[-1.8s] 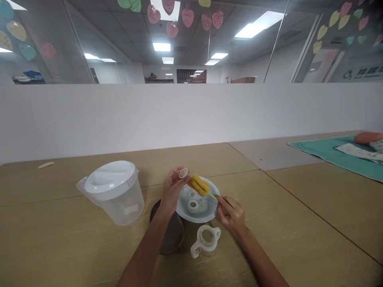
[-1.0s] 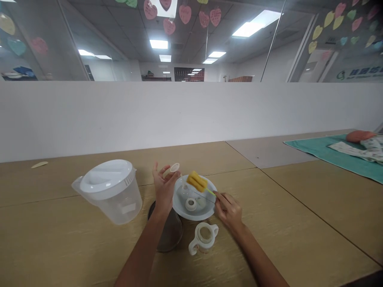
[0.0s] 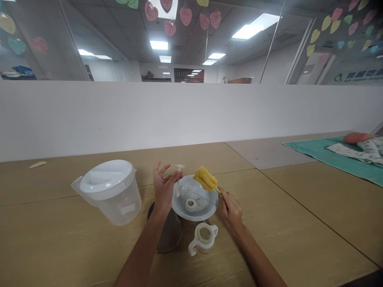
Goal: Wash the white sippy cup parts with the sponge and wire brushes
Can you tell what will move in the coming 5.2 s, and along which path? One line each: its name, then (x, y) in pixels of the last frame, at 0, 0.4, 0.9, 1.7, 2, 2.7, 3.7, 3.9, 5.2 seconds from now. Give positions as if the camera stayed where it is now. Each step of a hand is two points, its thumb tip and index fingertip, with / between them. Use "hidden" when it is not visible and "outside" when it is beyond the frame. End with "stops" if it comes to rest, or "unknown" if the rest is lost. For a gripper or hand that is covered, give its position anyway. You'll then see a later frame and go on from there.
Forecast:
yellow sponge brush with green handle: (215, 187) (200, 195) (210, 184) (209, 183) (209, 184) (197, 200) (203, 190) stops
clear cup cap: (173, 171) (175, 172) (168, 189) hidden hidden hidden hidden (155, 207) (155, 207)
clear silicone spout: (200, 204) (200, 204) (200, 204) (200, 204) (200, 204) (200, 204) (200, 204) (200, 204) (193, 188)
left hand: (179, 170)/(161, 160) (177, 174)/(166, 168) (163, 190)/(167, 184) (175, 192)/(178, 189) (187, 191)/(185, 180) (183, 184)/(184, 189) (172, 198)/(174, 192) (186, 197)/(187, 196) (187, 189)/(191, 187)
right hand: (221, 199)/(218, 187) (211, 206)/(205, 197) (218, 197)/(214, 189) (217, 197)/(214, 189) (217, 197)/(214, 190) (211, 208)/(206, 201) (215, 202)/(212, 194) (215, 202)/(211, 195) (213, 200)/(210, 194)

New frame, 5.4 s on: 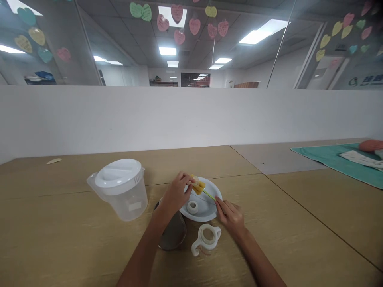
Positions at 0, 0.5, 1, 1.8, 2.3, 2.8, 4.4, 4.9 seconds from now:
yellow sponge brush with green handle: (207, 194) (213, 186) (211, 189) (211, 189) (212, 187) (207, 197) (211, 189) (211, 190)
clear silicone spout: (192, 184) (172, 215) hidden hidden hidden (175, 222) hidden hidden
white screw collar ring: (193, 207) (193, 207) (193, 207) (195, 204) (196, 202) (195, 184) (173, 219) (175, 223)
left hand: (190, 184)/(194, 184) (171, 208)/(172, 205) unknown

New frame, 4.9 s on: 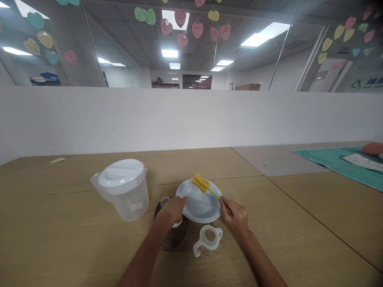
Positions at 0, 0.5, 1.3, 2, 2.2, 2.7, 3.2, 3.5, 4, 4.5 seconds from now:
yellow sponge brush with green handle: (212, 191) (212, 191) (212, 191) (212, 191) (215, 189) (189, 187) (209, 181) (216, 196) (207, 198) (206, 200)
sippy cup with white handles: (208, 240) (208, 240) (208, 240) (218, 227) (220, 223) (212, 200) (218, 203) (193, 190) (182, 189) (181, 191)
left hand: (176, 218)/(186, 205) (179, 219)/(184, 204) (178, 220)/(185, 207) (226, 267)/(226, 239) (227, 247)/(225, 215) (224, 208)/(211, 190) (228, 216)/(220, 189) (197, 195)/(196, 178) (184, 194)/(188, 181) (181, 194)/(187, 182)
right hand: (222, 203)/(220, 199) (222, 203)/(220, 199) (222, 202)/(220, 199) (223, 203)/(220, 199) (225, 203)/(222, 197) (214, 217)/(213, 213) (227, 208)/(225, 201) (228, 208)/(225, 202) (222, 209)/(217, 202) (221, 210)/(216, 204)

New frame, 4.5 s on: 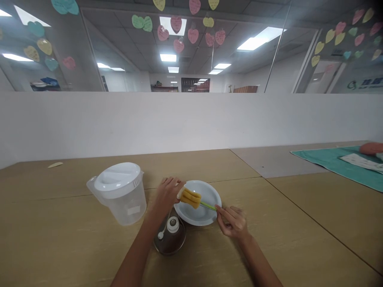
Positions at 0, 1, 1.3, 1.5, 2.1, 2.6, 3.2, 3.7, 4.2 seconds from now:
yellow sponge brush with green handle: (203, 203) (228, 191) (225, 201) (224, 201) (225, 208) (221, 194) stops
sippy cup with white handles: (179, 194) (187, 189) (218, 224) (222, 236) (216, 241) (206, 244) stops
left hand: (178, 197)/(185, 185) (194, 195)/(189, 176) (224, 237)/(223, 207) (229, 254)/(228, 227) (223, 257)/(220, 226) (171, 202)/(170, 203) (170, 203)/(172, 204) stops
right hand: (219, 213)/(214, 207) (237, 199)/(235, 199) (231, 208)/(230, 210) (228, 211)/(229, 212) (227, 213)/(227, 214) (215, 205)/(211, 201) (210, 211)/(206, 208) (212, 207)/(206, 207) (211, 208)/(206, 207)

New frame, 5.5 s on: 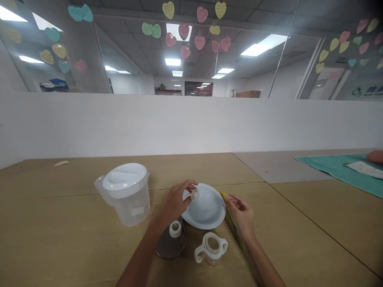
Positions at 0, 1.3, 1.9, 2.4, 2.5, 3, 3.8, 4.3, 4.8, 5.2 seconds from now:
thin wire brush: (235, 200) (230, 187) (241, 187) (245, 190) (239, 187) (244, 192) (244, 199) (237, 182) (235, 191) (237, 187)
weighted straw with round connector: (192, 196) (206, 198) (206, 195) (206, 195) (206, 196) (206, 199) (206, 200) (203, 193) (203, 194) (205, 197)
left hand: (190, 197)/(197, 187) (208, 202)/(207, 180) (206, 200)/(211, 188) (204, 200)/(209, 182) (204, 200)/(209, 182) (205, 203)/(208, 180) (207, 204)/(210, 182) (204, 197)/(204, 178) (204, 198)/(205, 179) (206, 202)/(207, 181)
right hand: (228, 199)/(229, 196) (252, 175)/(236, 198) (265, 178)/(245, 200) (253, 180)/(238, 204) (243, 179)/(231, 202) (245, 184)/(232, 206) (247, 186)/(233, 210) (229, 178)/(220, 190) (220, 187)/(215, 203) (222, 182)/(219, 197)

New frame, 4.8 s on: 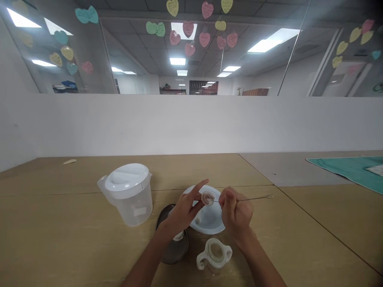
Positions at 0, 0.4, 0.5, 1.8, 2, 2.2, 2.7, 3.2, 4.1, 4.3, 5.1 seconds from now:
thin wire brush: (242, 199) (245, 195) (245, 192) (230, 179) (234, 181) (233, 183) (227, 185) (229, 184) (222, 203) (217, 198) (210, 195)
left hand: (207, 201)/(208, 181) (209, 206)/(211, 184) (209, 205)/(209, 183) (209, 199)/(214, 200) (210, 200)/(213, 201) (210, 200)/(213, 203) (209, 200)/(216, 203) (208, 200)/(215, 204) (211, 203)/(220, 206) (211, 202)/(219, 206) (208, 200)/(214, 204)
right hand: (225, 192)/(219, 208) (227, 187)/(223, 202) (221, 186)/(221, 201) (218, 185)/(217, 197) (221, 187)/(218, 197) (220, 188)/(217, 198) (215, 191)/(214, 205) (216, 189)/(215, 204) (220, 199)/(214, 208) (216, 190)/(212, 201) (208, 194)/(206, 196)

